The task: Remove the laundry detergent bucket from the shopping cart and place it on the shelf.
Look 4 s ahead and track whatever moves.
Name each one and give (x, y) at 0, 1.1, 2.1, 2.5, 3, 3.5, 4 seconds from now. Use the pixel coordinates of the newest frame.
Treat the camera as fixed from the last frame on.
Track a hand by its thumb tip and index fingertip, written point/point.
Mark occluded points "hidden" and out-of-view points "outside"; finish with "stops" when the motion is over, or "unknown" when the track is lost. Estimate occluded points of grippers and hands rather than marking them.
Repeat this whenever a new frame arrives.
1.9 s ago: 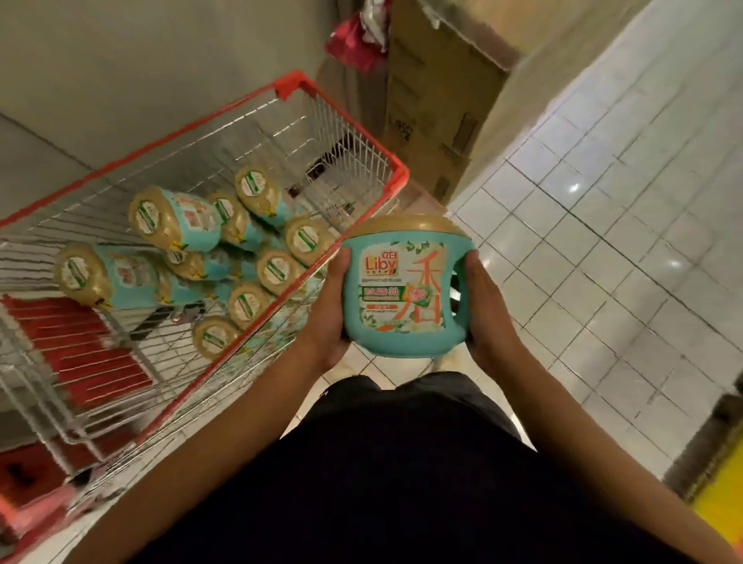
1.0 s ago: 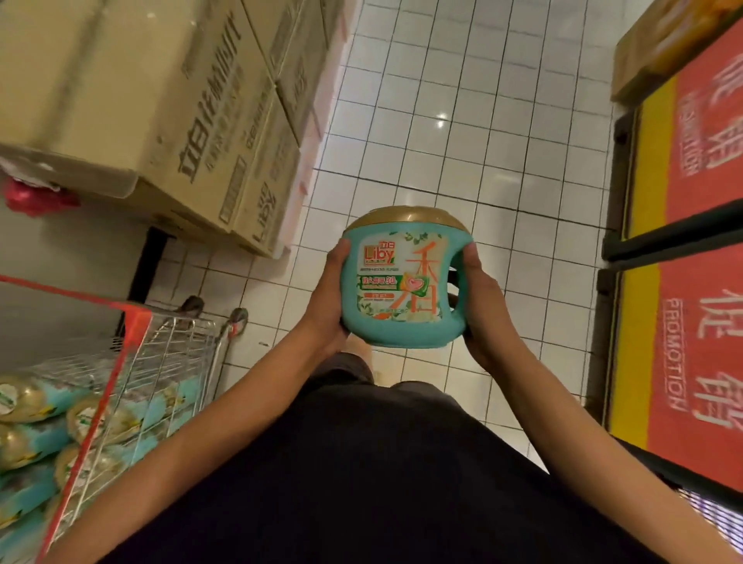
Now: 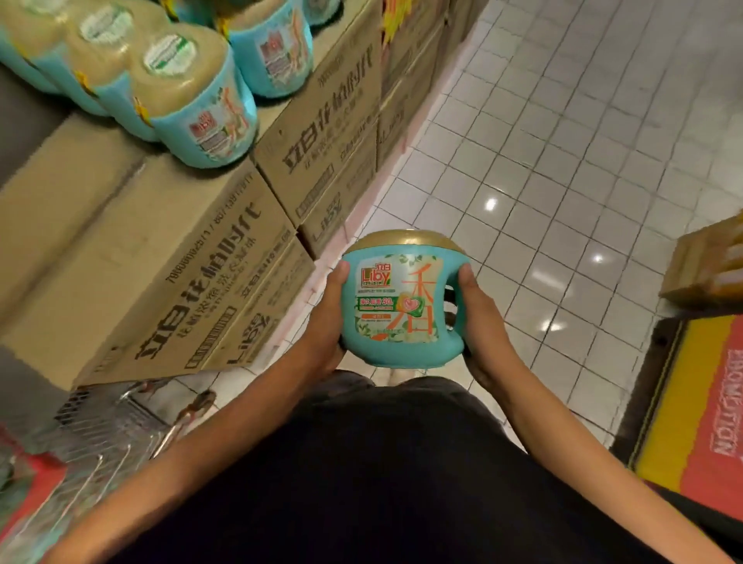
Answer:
teal detergent bucket with gold lid: (404, 300) (31, 172) outside outside outside outside outside
left hand: (342, 264)/(384, 273) outside outside outside outside outside outside
right hand: (466, 263)/(429, 271) (51, 106)/(33, 137) outside outside outside outside outside

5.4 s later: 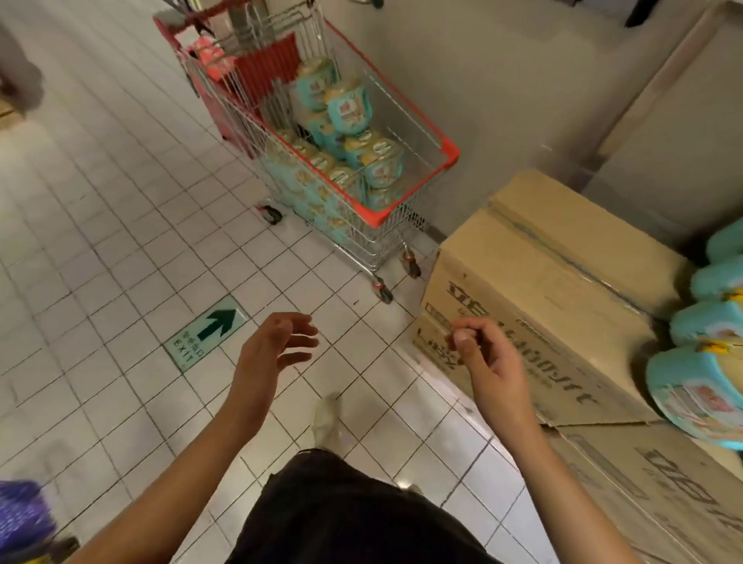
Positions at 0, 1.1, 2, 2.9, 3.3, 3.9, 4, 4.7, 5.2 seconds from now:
teal detergent bucket with gold lid: (347, 105) (347, 105) (347, 105) (341, 87) (343, 73) (324, 106) (319, 122) (241, 321) (322, 492)
left hand: (285, 320)/(308, 318) (213, 96)/(230, 106) (332, 112)/(327, 122) (330, 69)/(334, 85) (337, 47)/(343, 66) (338, 76)/(340, 108) (341, 88)/(338, 123) (288, 299)/(266, 325) (389, 473)/(362, 498)
right hand: (456, 337)/(447, 331) (326, 101)/(317, 95) (370, 88)/(370, 96) (364, 72)/(359, 95) (372, 71)/(360, 85) (340, 112)/(342, 122) (329, 132)/(335, 144) (209, 373)/(241, 363) outside/(315, 543)

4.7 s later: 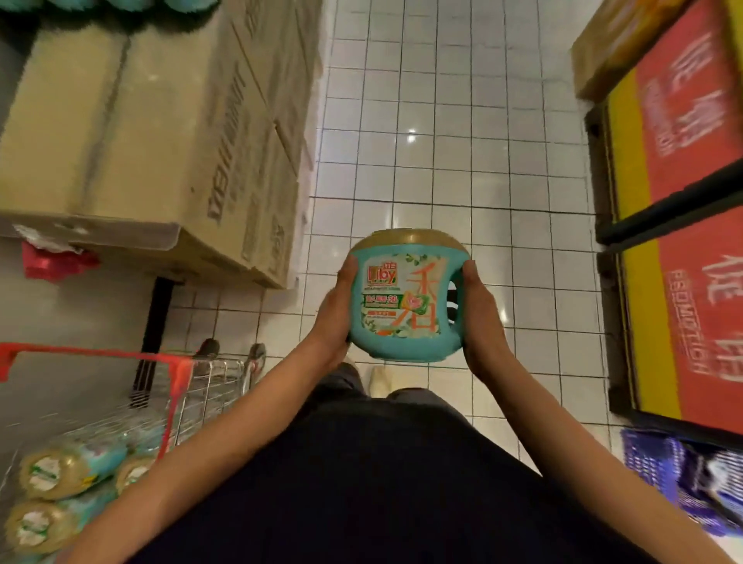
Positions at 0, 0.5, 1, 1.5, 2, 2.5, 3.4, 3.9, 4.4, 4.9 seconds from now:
teal detergent bucket with gold lid: (407, 295) (451, 121) outside outside outside outside outside outside hidden hidden
left hand: (353, 256)/(390, 271) (403, 81)/(429, 106) outside (207, 18)/(228, 31) outside outside outside outside (266, 232)/(242, 219) (275, 432)/(264, 422)
right hand: (468, 260)/(433, 274) (507, 93)/(474, 124) outside outside outside outside outside outside (162, 97)/(153, 101) (152, 284)/(156, 297)

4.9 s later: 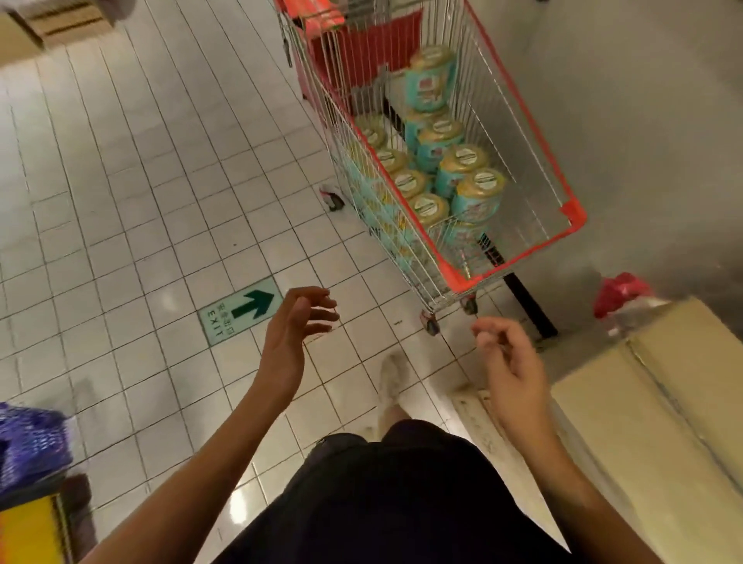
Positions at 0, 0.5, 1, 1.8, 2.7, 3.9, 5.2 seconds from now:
teal detergent bucket with gold lid: (431, 77) (431, 77) (431, 77) (431, 77) (425, 62) (366, 181) outside
left hand: (307, 292)/(330, 292) (256, 154)/(278, 167) (252, 37)/(271, 57) (396, 64)/(398, 72) (399, 45)/(408, 79) (409, 153)/(396, 187) outside
right hand: (483, 333)/(472, 326) (399, 142)/(394, 140) (361, 59)/(354, 51) (450, 47)/(446, 56) (463, 36)/(453, 72) (358, 214)/(373, 221) outside

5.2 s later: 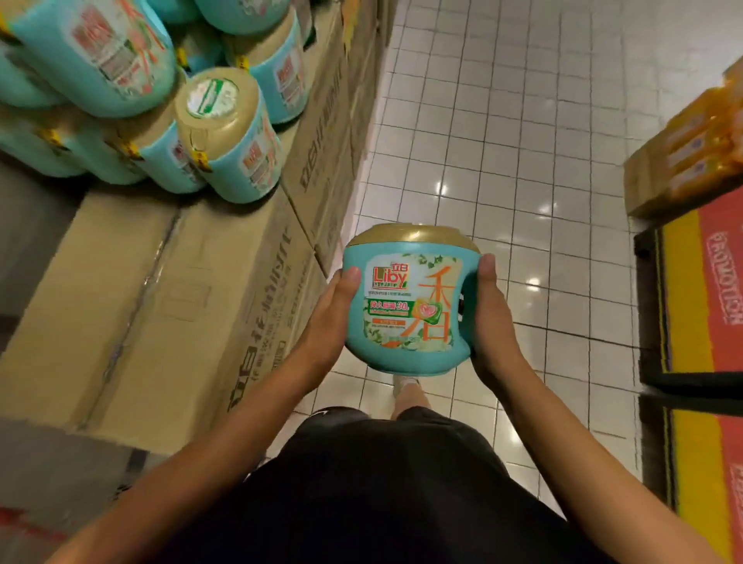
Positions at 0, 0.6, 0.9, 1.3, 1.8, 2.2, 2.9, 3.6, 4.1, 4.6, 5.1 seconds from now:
teal detergent bucket with gold lid: (410, 299) (252, 109) (191, 43) (172, 24) (176, 24) (179, 27) (179, 27) hidden hidden hidden hidden
left hand: (353, 269)/(380, 275) (238, 99)/(195, 123) (227, 92)/(123, 61) (215, 86)/(84, 31) (217, 71)/(117, 54) (203, 140)/(142, 101) (229, 268)/(236, 259) outside outside outside outside
right hand: (489, 260)/(441, 271) outside/(252, 49) outside outside (239, 7)/(228, 2) (261, 53)/(253, 57) (354, 143)/(336, 156) (356, 515)/(350, 525) outside outside outside

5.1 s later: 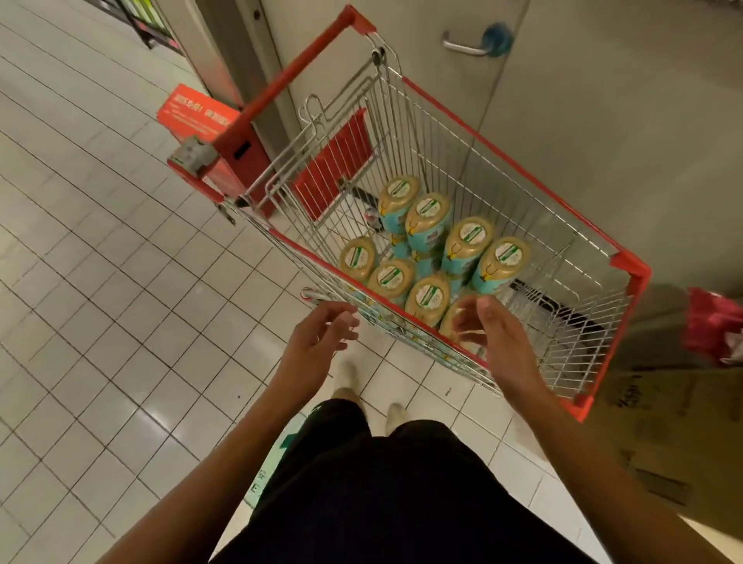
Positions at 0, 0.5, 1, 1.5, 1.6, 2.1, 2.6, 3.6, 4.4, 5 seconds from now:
teal detergent bucket with gold lid: (397, 202) (397, 202) (397, 202) (398, 201) (398, 205) (388, 197) (399, 191) (469, 271) outside outside
left hand: (342, 313)/(354, 311) (358, 205)/(363, 212) (371, 202)/(374, 207) (379, 217)/(388, 221) (379, 216)/(389, 217) (367, 204)/(382, 214) (360, 168)/(385, 175) (471, 205)/(475, 239) outside outside
right hand: (483, 301)/(458, 312) (444, 175)/(425, 189) (417, 159)/(414, 170) (409, 179)/(411, 180) (406, 180)/(411, 180) (398, 161)/(399, 165) (432, 163)/(425, 177) (535, 289)/(498, 281) outside outside

